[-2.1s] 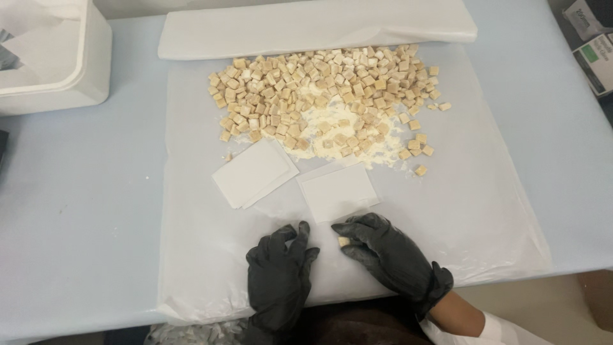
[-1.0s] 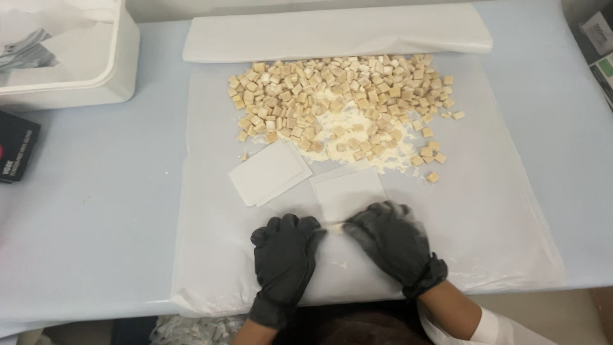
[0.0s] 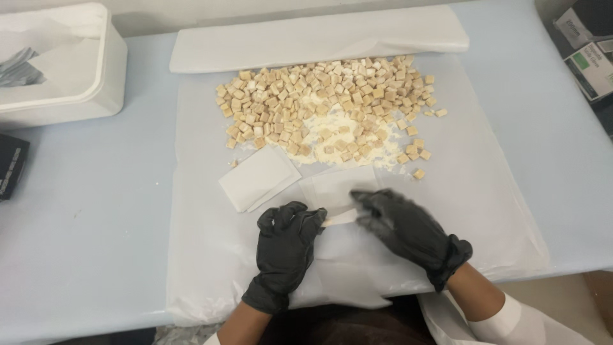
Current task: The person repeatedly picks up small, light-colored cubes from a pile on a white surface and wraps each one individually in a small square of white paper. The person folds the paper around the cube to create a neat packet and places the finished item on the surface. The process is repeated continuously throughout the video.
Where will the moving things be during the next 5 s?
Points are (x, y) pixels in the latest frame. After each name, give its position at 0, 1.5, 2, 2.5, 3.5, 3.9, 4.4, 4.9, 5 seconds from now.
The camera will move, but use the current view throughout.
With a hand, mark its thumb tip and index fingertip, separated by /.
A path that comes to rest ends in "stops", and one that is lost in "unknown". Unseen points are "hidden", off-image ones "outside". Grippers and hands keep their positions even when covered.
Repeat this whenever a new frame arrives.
small beige cube: (402, 158) (403, 155) (348, 249) (339, 245) (346, 218) (347, 269) hidden hidden hidden
white paper square: hidden (371, 256) (332, 258) (337, 248) (352, 217) (347, 269) (323, 276) hidden hidden
left hand: (314, 227)/(324, 210) (321, 255)/(335, 224) (312, 261)/(303, 239) (321, 273)/(323, 257) (325, 237)/(329, 216) (341, 273)/(344, 276) (296, 300)/(300, 280) (305, 262)/(303, 223) (315, 261)/(314, 224)
right hand: (364, 217)/(363, 199) (402, 163)/(400, 147) (349, 261)/(337, 238) (352, 241)/(340, 225) (375, 215)/(368, 207) (366, 276)/(359, 247) (344, 271)/(326, 250) (340, 227)/(326, 191) (376, 179)/(367, 155)

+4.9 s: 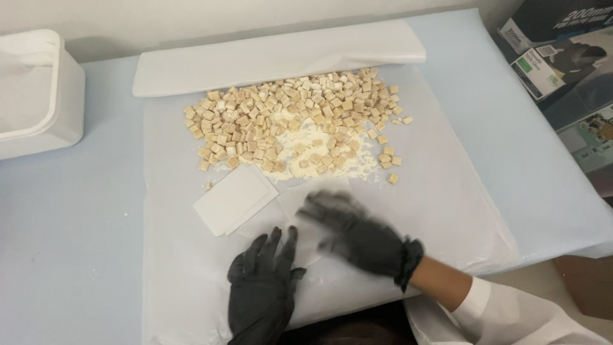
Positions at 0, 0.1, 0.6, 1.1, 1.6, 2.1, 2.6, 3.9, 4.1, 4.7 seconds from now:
small beige cube: (384, 158) (384, 158) (384, 158) (384, 158) (314, 236) (314, 234) hidden hidden hidden hidden
small beige cube: (397, 161) (397, 161) (397, 161) (397, 161) (397, 161) (397, 161) (397, 161) (397, 161) (379, 185) (329, 257)
white paper square: (314, 216) (318, 223) (316, 240) (315, 241) (315, 237) (316, 235) (323, 231) hidden hidden hidden
left hand: (291, 278)/(285, 238) (300, 275)/(296, 238) (294, 262)/(283, 248) (301, 270)/(305, 256) (300, 243)/(289, 246) (297, 238)/(287, 250) (303, 247)/(310, 222) (268, 320)/(272, 299) (208, 306)/(185, 268) (291, 275)/(300, 247)
right hand: (322, 239)/(305, 204) (353, 187)/(342, 164) (344, 244)/(336, 235) (334, 244)/(319, 230) (327, 234)/(334, 226) (335, 224)/(338, 219) (332, 224)/(342, 220) (351, 247)/(330, 234) (394, 173)/(388, 158) (329, 265)/(321, 247)

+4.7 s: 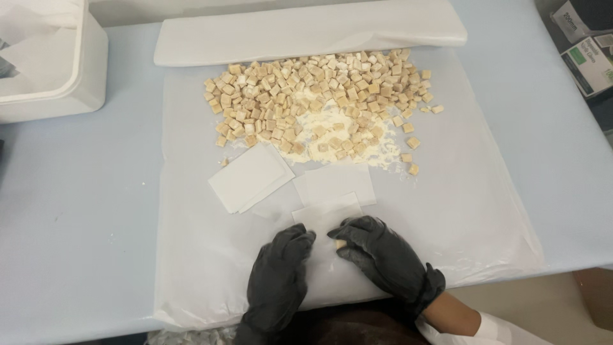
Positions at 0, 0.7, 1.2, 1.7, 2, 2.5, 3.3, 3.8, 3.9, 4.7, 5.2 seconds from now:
small beige cube: (340, 244) (331, 229) hidden hidden hidden hidden hidden hidden hidden hidden hidden
small beige cube: (413, 143) (413, 143) (413, 143) (413, 143) (413, 143) (413, 143) (332, 223) (328, 212) (327, 210) (336, 238) (344, 262)
white paper square: (327, 230) (322, 230) (341, 212) (343, 252) hidden hidden hidden hidden hidden hidden hidden
white paper square: hidden hidden hidden (330, 222) (330, 222) (330, 222) (329, 226) (319, 217) (323, 212) (354, 241) (344, 262)
left hand: (300, 258)/(311, 231) (311, 230)/(308, 216) (323, 225)/(327, 201) (339, 271)/(346, 249) (326, 265)/(333, 232) (193, 270)/(197, 255) (305, 253)/(321, 231) (316, 222)/(308, 206) (317, 219)/(303, 208) (332, 241)/(341, 221) (328, 258)/(332, 212)
right hand: (339, 252)/(332, 233) (335, 239)/(327, 222) (353, 213)/(363, 208) (365, 260)/(362, 249) (360, 268)/(341, 250) (404, 173)/(396, 160) (337, 233)/(328, 209) (330, 224)/(322, 206) (336, 213)/(338, 202) (355, 232)/(345, 215) (361, 266)/(341, 230)

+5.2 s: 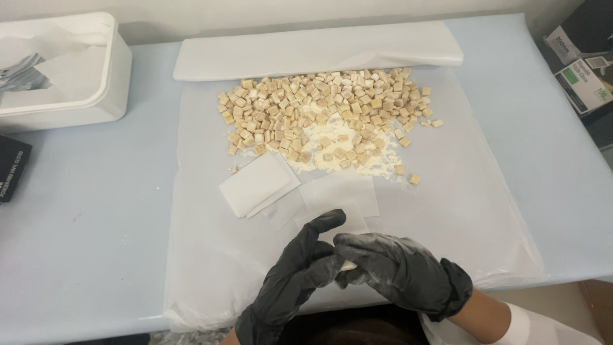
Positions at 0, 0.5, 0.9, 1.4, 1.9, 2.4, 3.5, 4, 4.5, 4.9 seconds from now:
small beige cube: hidden hidden hidden hidden (386, 201) (343, 255) hidden (347, 263) (346, 262) hidden
white paper square: (348, 265) (339, 269) (328, 263) hidden hidden hidden hidden hidden hidden hidden
white paper square: hidden (333, 227) (333, 227) (333, 227) (333, 227) (330, 229) (336, 221) (348, 260) (342, 261) hidden
left hand: (332, 265)/(336, 220) (330, 278)/(333, 238) (332, 274)/(334, 252) (226, 298)/(204, 266) (305, 261)/(306, 240) (302, 284)/(328, 249) (323, 236)/(327, 213) (323, 273)/(334, 249) (329, 274)/(330, 261) (227, 278)/(226, 258)
right hand: (364, 275)/(344, 238) (363, 271)/(353, 259) (364, 274)/(340, 255) (387, 185)/(378, 172) (385, 205)/(384, 189) (343, 264)/(334, 245) (344, 223)/(358, 220) (363, 265)/(356, 253) (345, 266)/(329, 250) (379, 151)/(380, 137)

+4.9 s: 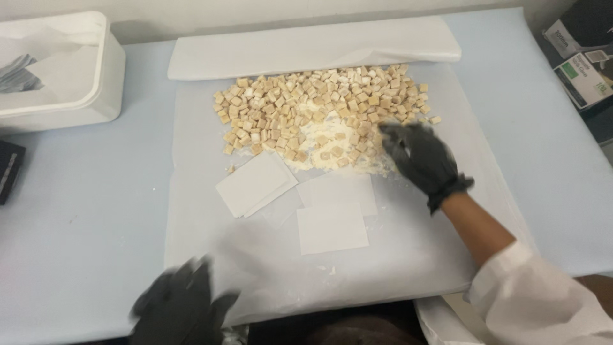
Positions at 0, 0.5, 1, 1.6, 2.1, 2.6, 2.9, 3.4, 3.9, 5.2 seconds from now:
small beige cube: hidden hidden (337, 240) (331, 226) (337, 239) (345, 255) (344, 251) hidden hidden hidden
small beige cube: hidden hidden hidden hidden hidden hidden hidden hidden (379, 164) (334, 237)
white paper square: (332, 228) (337, 235) (330, 238) (325, 228) (345, 199) (342, 255) (338, 254) hidden hidden hidden
left hand: (226, 278)/(224, 257) (309, 260)/(304, 235) (305, 274)/(327, 249) (321, 233)/(311, 221) (322, 215)/(326, 196) (335, 261)/(338, 228) (336, 268)/(338, 250) (251, 262)/(245, 236) (308, 258)/(306, 231) (312, 246)/(313, 236)
right hand: (377, 148)/(378, 134) (381, 214)/(378, 200) (339, 251)/(327, 226) (336, 231)/(336, 216) (366, 204)/(370, 197) (362, 263)/(363, 230) (353, 250)/(341, 235) (368, 155)/(361, 146) (383, 173)/(384, 166) (359, 228)/(345, 213)

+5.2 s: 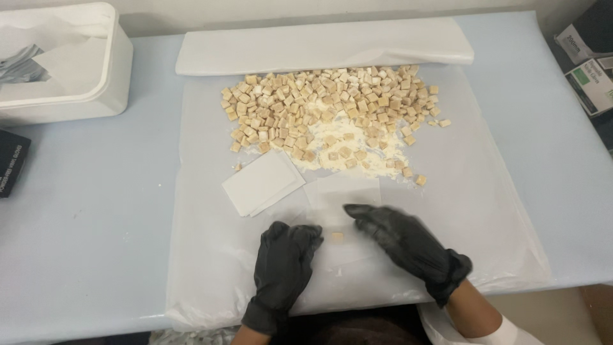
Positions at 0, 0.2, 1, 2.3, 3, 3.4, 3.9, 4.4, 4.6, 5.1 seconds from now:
small beige cube: (337, 237) (335, 236) (354, 207) hidden hidden hidden hidden hidden hidden hidden
small beige cube: hidden hidden hidden hidden (349, 243) (338, 239) (336, 224) (349, 212) (354, 257) hidden
white paper square: (339, 239) (330, 237) (362, 206) hidden hidden hidden hidden hidden hidden hidden
white paper square: hidden hidden (346, 234) (346, 234) (335, 239) (341, 238) (336, 223) (358, 212) (361, 254) hidden
left hand: (315, 245)/(316, 235) (315, 227)/(313, 219) (336, 220)/(343, 203) (307, 248)/(300, 216) (307, 257)/(317, 234) (318, 251)/(318, 241) (320, 233)/(308, 229) (325, 228)/(334, 208) (331, 256)/(344, 236) (333, 266)/(346, 259)
right hand: (363, 229)/(349, 214) (345, 244)/(336, 224) (404, 207)/(397, 198) (354, 155)/(350, 144) (348, 252)/(338, 234) (358, 225)/(346, 214) (352, 225)/(362, 220) (376, 206)/(369, 191) (369, 253)/(356, 248) (361, 274)/(351, 241)

